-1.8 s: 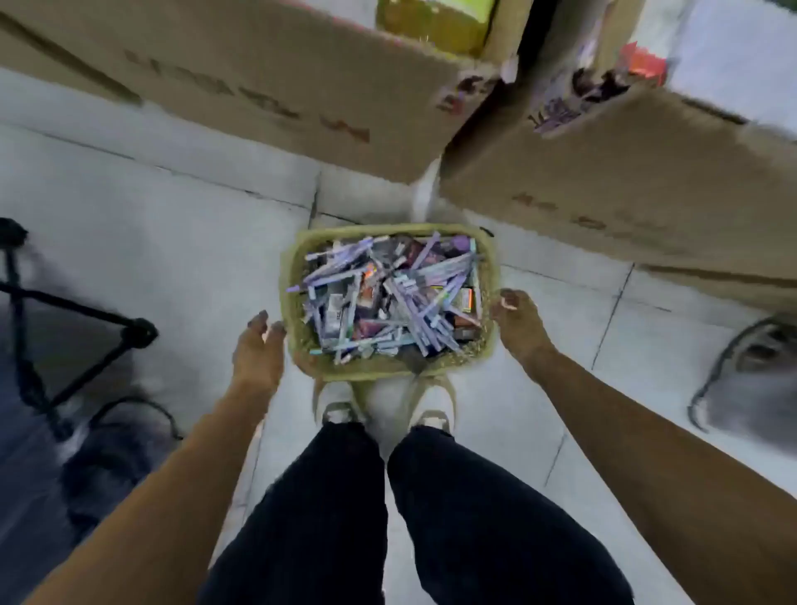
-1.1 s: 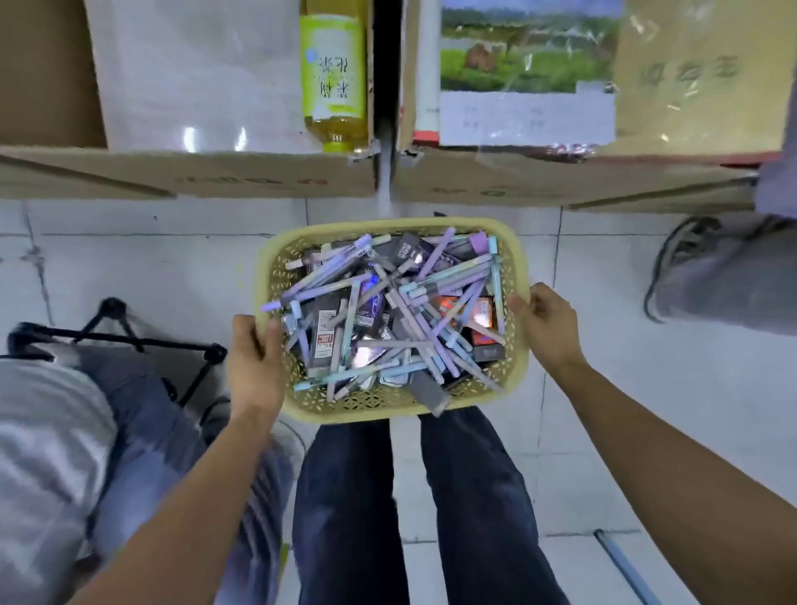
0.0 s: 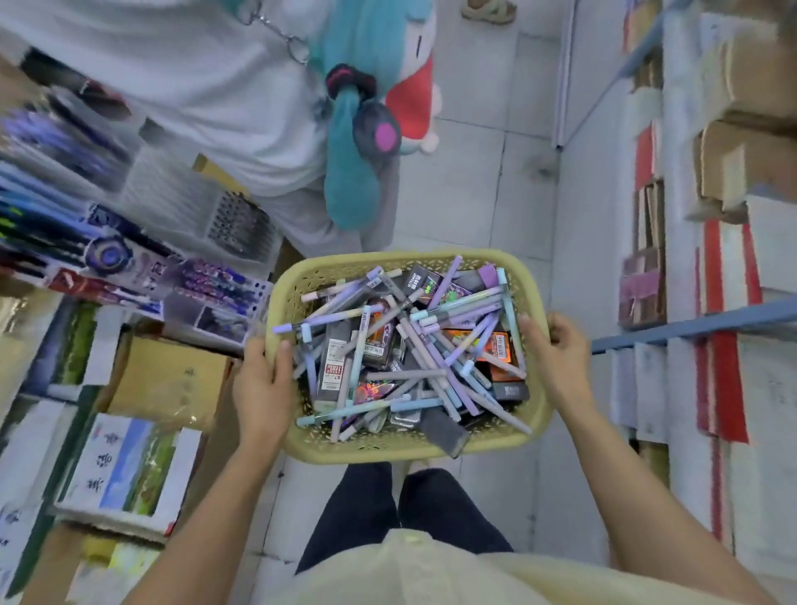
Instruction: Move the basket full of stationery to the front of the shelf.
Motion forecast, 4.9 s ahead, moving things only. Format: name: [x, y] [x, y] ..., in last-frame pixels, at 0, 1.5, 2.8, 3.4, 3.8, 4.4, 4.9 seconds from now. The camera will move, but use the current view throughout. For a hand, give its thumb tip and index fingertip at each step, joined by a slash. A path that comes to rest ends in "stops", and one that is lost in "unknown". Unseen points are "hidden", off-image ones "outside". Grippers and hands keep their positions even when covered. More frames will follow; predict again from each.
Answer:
yellow basket of stationery: [408, 355] outside outside outside outside outside outside
left hand: [284, 342]/[281, 364] outside outside outside outside outside outside
right hand: [522, 316]/[531, 344] outside outside outside outside outside outside

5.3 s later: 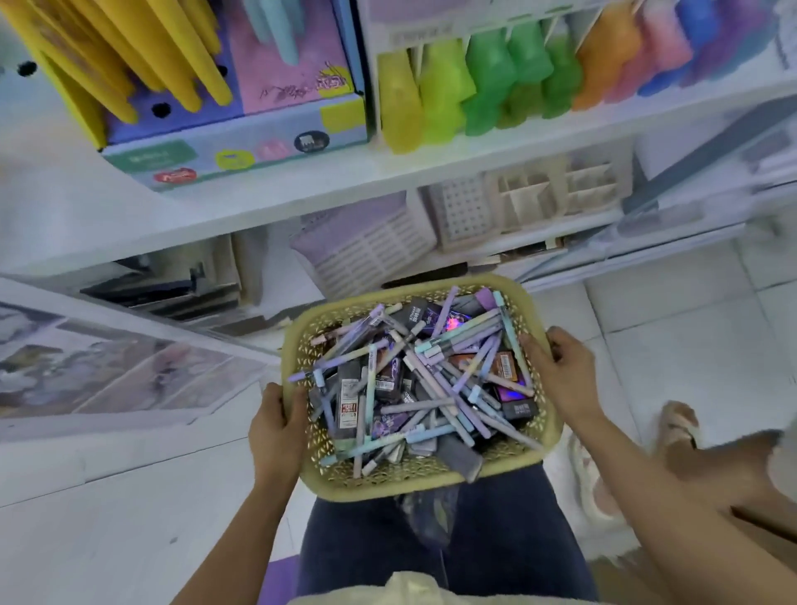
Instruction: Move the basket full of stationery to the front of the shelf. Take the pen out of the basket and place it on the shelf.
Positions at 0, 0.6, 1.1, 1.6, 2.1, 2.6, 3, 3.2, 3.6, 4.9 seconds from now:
yellow basket of stationery: [422, 387] [456, 363] [438, 356] [433, 352] [436, 359] [436, 359] [436, 359] [436, 359] [436, 359] hidden
purple pen: hidden hidden hidden hidden hidden [440, 334] [434, 329] [444, 331] [483, 308] [463, 227]
mint green pen: hidden hidden hidden hidden hidden [437, 329] [430, 319] [436, 308] [427, 285] [440, 231]
grey pen with white cap: hidden hidden hidden hidden hidden [434, 332] [425, 321] [431, 310] [421, 288] [431, 237]
left hand: [299, 389]/[291, 415] [373, 368]/[371, 386] [380, 360]/[378, 371] [381, 352]/[381, 362] [421, 351]/[418, 338] [434, 337]/[440, 336] [431, 328]/[437, 332] [436, 321]/[443, 319] [422, 304]/[422, 297] [438, 249]/[446, 253]
right hand: [523, 337]/[545, 364] [512, 331]/[529, 346] [478, 332]/[488, 343] [475, 330]/[483, 341] [450, 335]/[443, 323] [432, 329]/[432, 331] [436, 309]/[432, 309] [446, 302]/[442, 304] [491, 252]/[485, 244] [459, 170]/[460, 167]

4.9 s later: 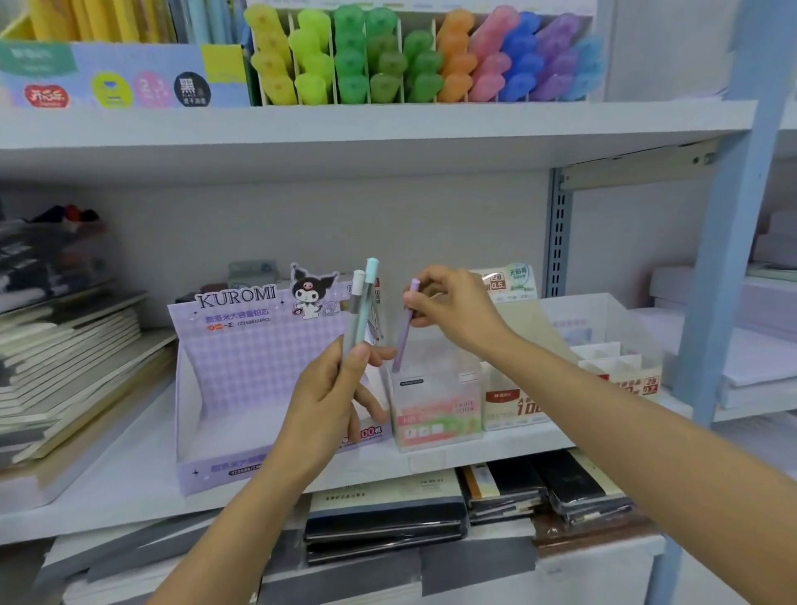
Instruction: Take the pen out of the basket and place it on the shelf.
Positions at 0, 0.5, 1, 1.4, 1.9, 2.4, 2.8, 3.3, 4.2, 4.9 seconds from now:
purple pen: [406, 324] [404, 319] [394, 332] [388, 329] stops
mint green pen: [365, 306] [361, 300] [355, 303] [350, 303] [385, 305] [439, 280] [408, 320] [413, 318] [402, 332] [402, 332]
grey pen with white cap: [352, 314] [348, 311] [344, 314] [339, 315] [364, 316] [355, 322] [358, 324] [359, 318] [369, 337] [417, 288]
left hand: [365, 343]/[383, 363] [362, 338]/[380, 359] [360, 336]/[379, 358] [352, 337]/[378, 356] [377, 339]/[403, 344] [356, 342]/[371, 352] [355, 345]/[377, 348] [356, 339]/[378, 338] [365, 335]/[398, 347] [392, 356]/[392, 332]
right hand: [407, 295]/[410, 296] [405, 290]/[408, 292] [392, 294]/[398, 292] [410, 260]/[401, 258] [397, 272]/[385, 265] [455, 239]/[457, 235] [408, 291]/[416, 286] [415, 287]/[423, 283] [402, 272]/[392, 269] [444, 249]/[433, 247]

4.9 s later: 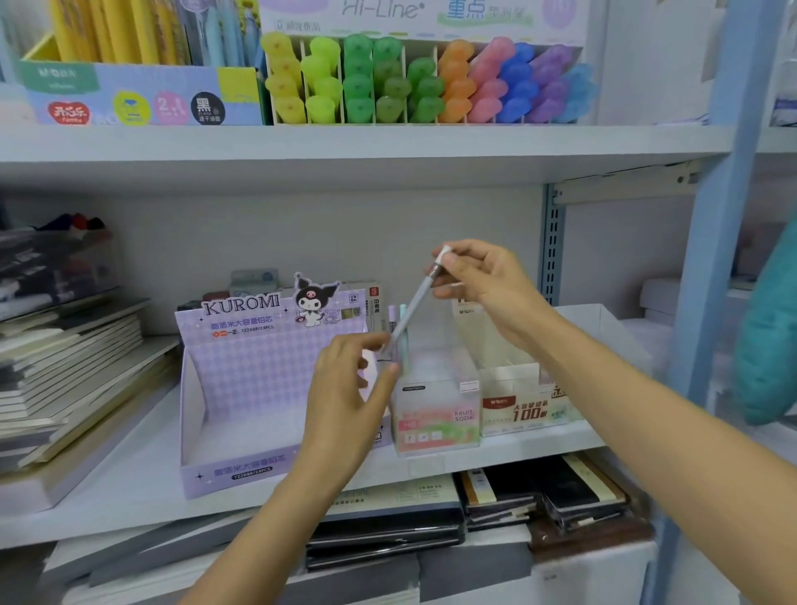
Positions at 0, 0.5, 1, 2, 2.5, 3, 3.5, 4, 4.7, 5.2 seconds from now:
grey pen with white cap: [417, 297] [417, 330] [417, 341] hidden hidden hidden hidden hidden [415, 338] [415, 338]
pinkish grey pen: hidden hidden hidden hidden hidden hidden outside outside [449, 507] [458, 307]
purple pen: hidden hidden hidden hidden hidden hidden hidden outside [422, 552] [377, 390]
light blue pen: hidden hidden hidden hidden outside outside outside outside [413, 506] [363, 341]
purple and yellow gradient pen: hidden hidden hidden hidden outside outside outside outside [392, 502] [343, 341]
plain grey pen: hidden hidden hidden hidden outside outside outside outside [374, 547] [328, 364]
left hand: [393, 362]/[394, 339] [401, 395]/[409, 381] [402, 396]/[408, 382] outside outside outside outside outside [431, 535]/[427, 553] [377, 358]/[382, 365]
right hand: [443, 260]/[432, 258] [427, 296]/[417, 296] [419, 310]/[413, 304] outside outside outside outside outside [464, 459]/[453, 453] [473, 278]/[471, 272]

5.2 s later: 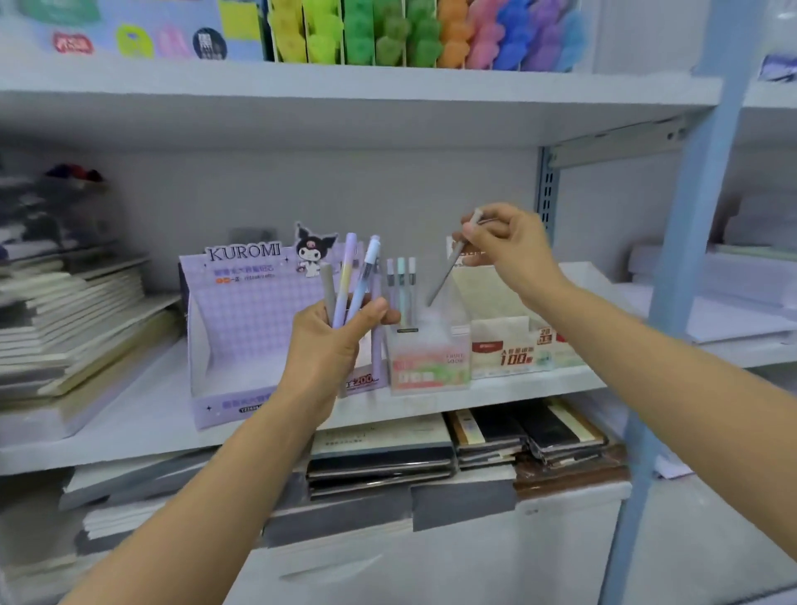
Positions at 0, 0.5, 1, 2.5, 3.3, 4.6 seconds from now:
pinkish grey pen: [453, 258] [427, 285] [422, 291] [422, 283] stops
purple pen: [376, 327] [376, 308] [376, 302] [433, 291] [433, 302] [433, 302]
light blue pen: [362, 282] [366, 281] [361, 277] [388, 281] [395, 284] [402, 289]
purple and yellow gradient pen: [344, 282] [350, 279] [346, 277] [366, 282] [366, 283] [334, 319]
plain grey pen: [330, 303] [334, 294] [332, 293] [356, 320] [352, 328] [314, 332]
left hand: [377, 298]/[381, 305] [376, 293]/[380, 300] [378, 294]/[382, 302] [384, 292]/[382, 312] [382, 287]/[384, 314] [328, 327]/[330, 341]
right hand: [468, 229]/[466, 224] [424, 260]/[424, 262] [419, 260]/[422, 257] [430, 258]/[433, 253] [414, 249]/[405, 241] [412, 259]/[402, 256]

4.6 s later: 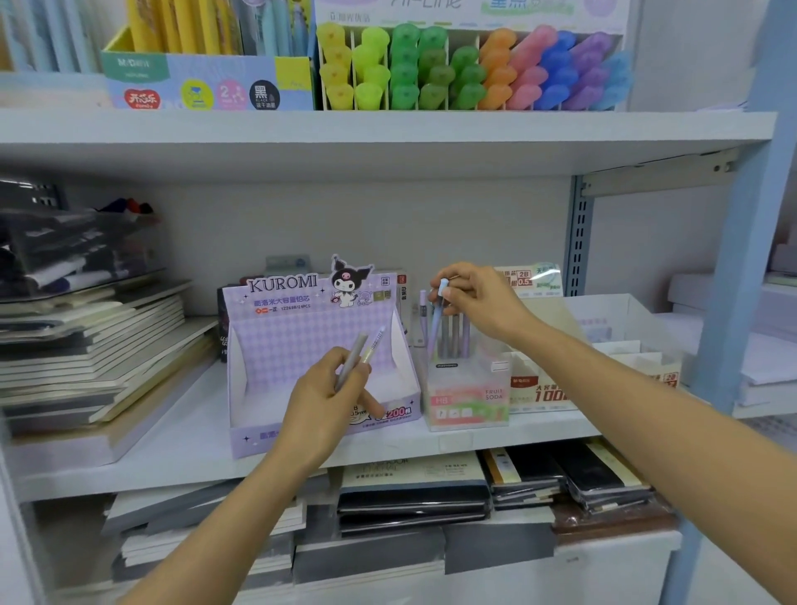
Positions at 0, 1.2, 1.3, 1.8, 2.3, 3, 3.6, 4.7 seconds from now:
purple and yellow gradient pen: [370, 352] [397, 326] [408, 327] [443, 363] [466, 313] [445, 320] [439, 330] [451, 338]
plain grey pen: [350, 364] [340, 345] [339, 343] [386, 329] [376, 380] [419, 367] [408, 353] [436, 348]
left hand: [365, 360]/[366, 373] [381, 327]/[383, 323] [384, 319]/[384, 315] [442, 334]/[430, 332] [396, 398]/[392, 382] [450, 379]/[450, 352] [434, 361]/[440, 361] [435, 324]/[436, 315]
right hand: [447, 290]/[436, 287] [453, 320]/[448, 321] [452, 340]/[445, 343] [439, 295]/[432, 294] [489, 271]/[483, 269] [451, 289]/[449, 290] [439, 304]/[442, 299] [462, 292]/[446, 293]

